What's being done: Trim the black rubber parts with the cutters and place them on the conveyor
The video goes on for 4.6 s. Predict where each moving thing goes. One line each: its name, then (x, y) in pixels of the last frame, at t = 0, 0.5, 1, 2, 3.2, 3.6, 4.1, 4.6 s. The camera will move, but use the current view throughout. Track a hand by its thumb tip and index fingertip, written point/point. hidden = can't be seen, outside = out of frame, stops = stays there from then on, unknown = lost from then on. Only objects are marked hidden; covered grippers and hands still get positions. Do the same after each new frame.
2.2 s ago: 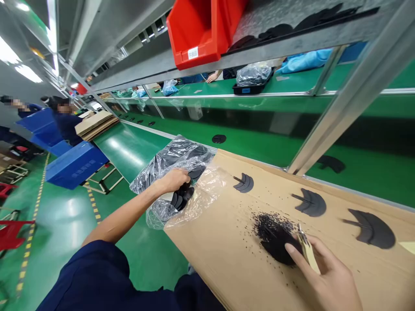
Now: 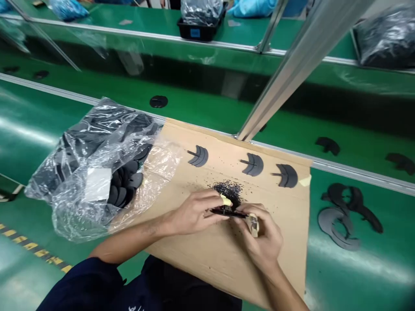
yellow-handled cutters: (253, 225) (247, 231) (246, 230) (248, 224) (245, 222) (254, 229) (259, 239) (243, 219)
curved black rubber part with stem: (235, 214) (233, 223) (231, 222) (228, 217) (227, 222) (231, 213) (231, 218) (231, 219)
oval black rubber part: (220, 211) (220, 218) (218, 217) (217, 213) (217, 221) (218, 211) stops
left hand: (229, 217)/(232, 207) (230, 222)/(236, 215) (230, 223)/(236, 215) (227, 222)/(233, 212) (224, 221)/(233, 215) (224, 213)/(223, 205) (220, 208)/(231, 207) (224, 214)/(231, 211)
right hand: (237, 214)/(242, 211) (234, 222)/(236, 221) (233, 222)/(234, 221) (245, 220)/(238, 210) (253, 217)/(243, 211) (241, 223)/(244, 218) (250, 227)/(243, 223) (246, 215)/(239, 208)

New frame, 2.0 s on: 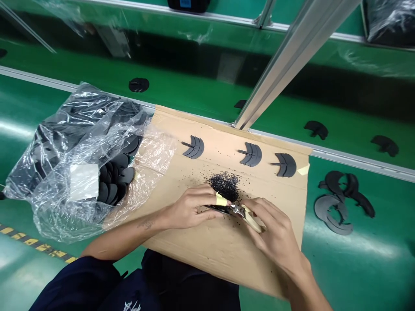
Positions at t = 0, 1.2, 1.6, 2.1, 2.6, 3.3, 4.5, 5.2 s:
yellow-handled cutters: (246, 216) (244, 213) (252, 221) (258, 232) (242, 211) (238, 213) (261, 222) (253, 211)
curved black rubber part with stem: (226, 210) (233, 222) (248, 226) (241, 220) (236, 210) (235, 212) (271, 279) (204, 145)
oval black rubber part: (214, 207) (220, 221) (226, 219) (226, 213) (222, 205) (222, 207) (239, 268) (191, 144)
left hand: (224, 215)/(231, 205) (222, 213)/(231, 208) (221, 206)/(220, 198) (217, 200)/(229, 199) (221, 207)/(229, 204) (221, 209)/(229, 206) (235, 210)/(236, 203) (213, 98)/(211, 92)
right hand: (244, 212)/(236, 202) (251, 209)/(241, 203) (240, 215)/(243, 209) (249, 219)/(242, 216) (244, 207)/(237, 200) (247, 204)/(238, 203) (254, 213)/(247, 214) (266, 209)/(252, 199)

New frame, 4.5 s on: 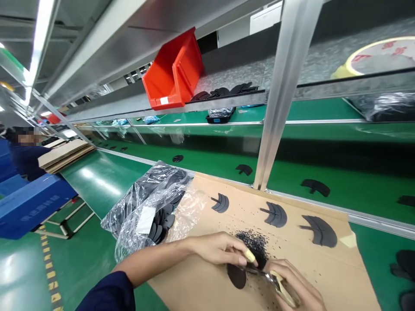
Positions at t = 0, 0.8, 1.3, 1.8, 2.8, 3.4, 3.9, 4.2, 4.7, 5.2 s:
yellow-handled cutters: (280, 286) (277, 281) hidden hidden (280, 275) (269, 263) (265, 264) (264, 265) (265, 269) (265, 283)
curved black rubber part with stem: (250, 270) (210, 196) (197, 172) stops
oval black rubber part: (237, 275) (205, 197) (195, 172) stops
curved black rubber part with stem: (244, 169) (244, 169) (248, 185) (251, 204) (262, 265) (251, 259) (249, 258) (248, 258) (248, 259) (245, 266)
oval black rubber part: hidden hidden hidden hidden (173, 198) (228, 245) (235, 251) (235, 251) (235, 254) (230, 261)
left hand: (251, 266)/(257, 268) (231, 171)/(229, 167) (236, 187)/(238, 186) (188, 218)/(190, 220) (163, 208)/(167, 204) (225, 241)/(222, 239) (237, 248)/(243, 233) (237, 249)/(243, 234) (236, 250)/(246, 239) (241, 267)/(248, 253)
right hand: (271, 273)/(264, 273) (294, 283)/(272, 262) unknown

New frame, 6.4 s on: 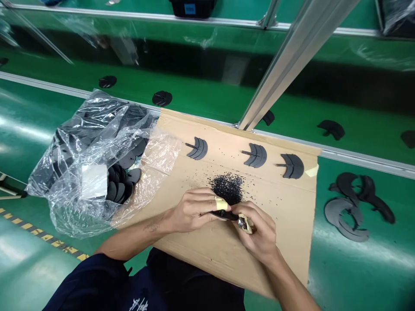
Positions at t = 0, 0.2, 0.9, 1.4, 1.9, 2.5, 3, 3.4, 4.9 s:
yellow-handled cutters: (244, 223) (247, 224) (247, 232) (253, 225) (244, 213) (242, 214) (246, 207) (250, 225) (249, 217)
curved black rubber part with stem: (229, 215) (230, 216) (222, 228) (228, 213) (226, 208) (224, 208) (230, 201) (237, 210) (237, 219)
oval black rubber part: (218, 213) (216, 210) (208, 227) (212, 211) (215, 206) (213, 205) (218, 202) (225, 204) (221, 211)
left hand: (226, 214)/(237, 207) (229, 222)/(237, 204) (226, 223)/(225, 218) (230, 222)/(233, 205) (228, 213)/(233, 205) (227, 213)/(232, 204) (224, 203)/(231, 194) (224, 205)/(231, 199) (225, 212)/(231, 205)
right hand: (235, 214)/(232, 213) (235, 215)/(232, 215) (233, 222)/(231, 223) (240, 214)/(236, 210) (242, 208)/(235, 198) (246, 207)/(238, 202) (252, 205)/(242, 194) (242, 215)/(238, 213) (248, 209)/(240, 205)

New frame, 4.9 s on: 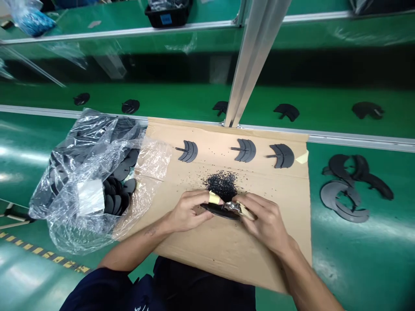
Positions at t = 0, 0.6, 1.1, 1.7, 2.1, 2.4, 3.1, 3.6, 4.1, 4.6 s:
yellow-handled cutters: (241, 210) (246, 208) (239, 202) (244, 202) (235, 210) (242, 203) (246, 208) (249, 203) (246, 205) (246, 206)
curved black rubber part with stem: (227, 213) (220, 221) (194, 94) (153, 101) stops
oval black rubber part: (211, 208) (198, 228) (187, 97) (148, 103) stops
curved black rubber part with stem: (220, 107) (220, 107) (220, 107) (207, 96) (214, 201) (223, 197) (224, 209) (231, 204) (228, 201) (228, 201)
oval black rubber part: hidden hidden hidden hidden hidden (133, 147) (200, 186) (216, 194) (214, 197) (213, 198)
left hand: (218, 208)/(223, 201) (216, 205)/(220, 201) (192, 95)/(192, 94) (205, 96)/(208, 97) (203, 190)/(209, 188) (134, 157)/(143, 158) (190, 179)/(200, 176) (218, 192)/(221, 175) (220, 197)/(225, 178) (220, 199)/(227, 187)
right hand: (240, 202)/(232, 200) (236, 202)/(232, 197) (247, 199)/(234, 190) (248, 196)/(237, 186) (225, 205)/(220, 197) (229, 200)/(229, 189) (229, 206)/(225, 194) (233, 199)/(228, 191) (228, 199)/(228, 195) (230, 202)/(230, 195)

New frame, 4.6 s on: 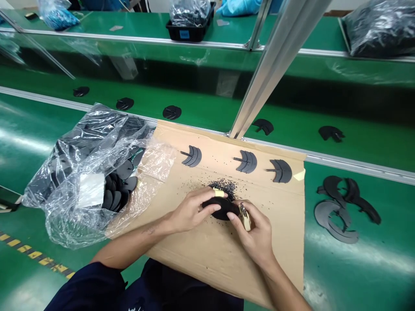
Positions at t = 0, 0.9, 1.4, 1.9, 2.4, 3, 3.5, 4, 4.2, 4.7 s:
yellow-handled cutters: (244, 216) (242, 227) (244, 226) (244, 230) (238, 230) (241, 216) (235, 216) (234, 214) (237, 211) (241, 223)
curved black rubber part with stem: (228, 209) (227, 217) (226, 218) (220, 219) (216, 224) (222, 209) (221, 214) (220, 215) (221, 207) (224, 211)
oval black rubber part: (213, 205) (214, 212) (211, 213) (205, 219) (203, 225) (210, 207) (211, 211) (208, 216) (207, 207) (210, 205)
left hand: (220, 206)/(228, 196) (222, 217)/(231, 207) (223, 225)/(229, 203) (213, 212)/(225, 215) (221, 216)/(220, 217) (219, 212)/(224, 202) (221, 216)/(227, 209) (219, 217)/(227, 211) (218, 210)/(225, 202) (217, 207)/(224, 198)
right hand: (230, 210)/(230, 204) (229, 217)/(227, 215) (229, 217)/(228, 216) (230, 221)/(228, 223) (229, 221)/(224, 220) (238, 210)/(231, 201) (237, 210)/(229, 205) (242, 208)/(230, 201) (244, 209)/(233, 198) (238, 216)/(229, 211)

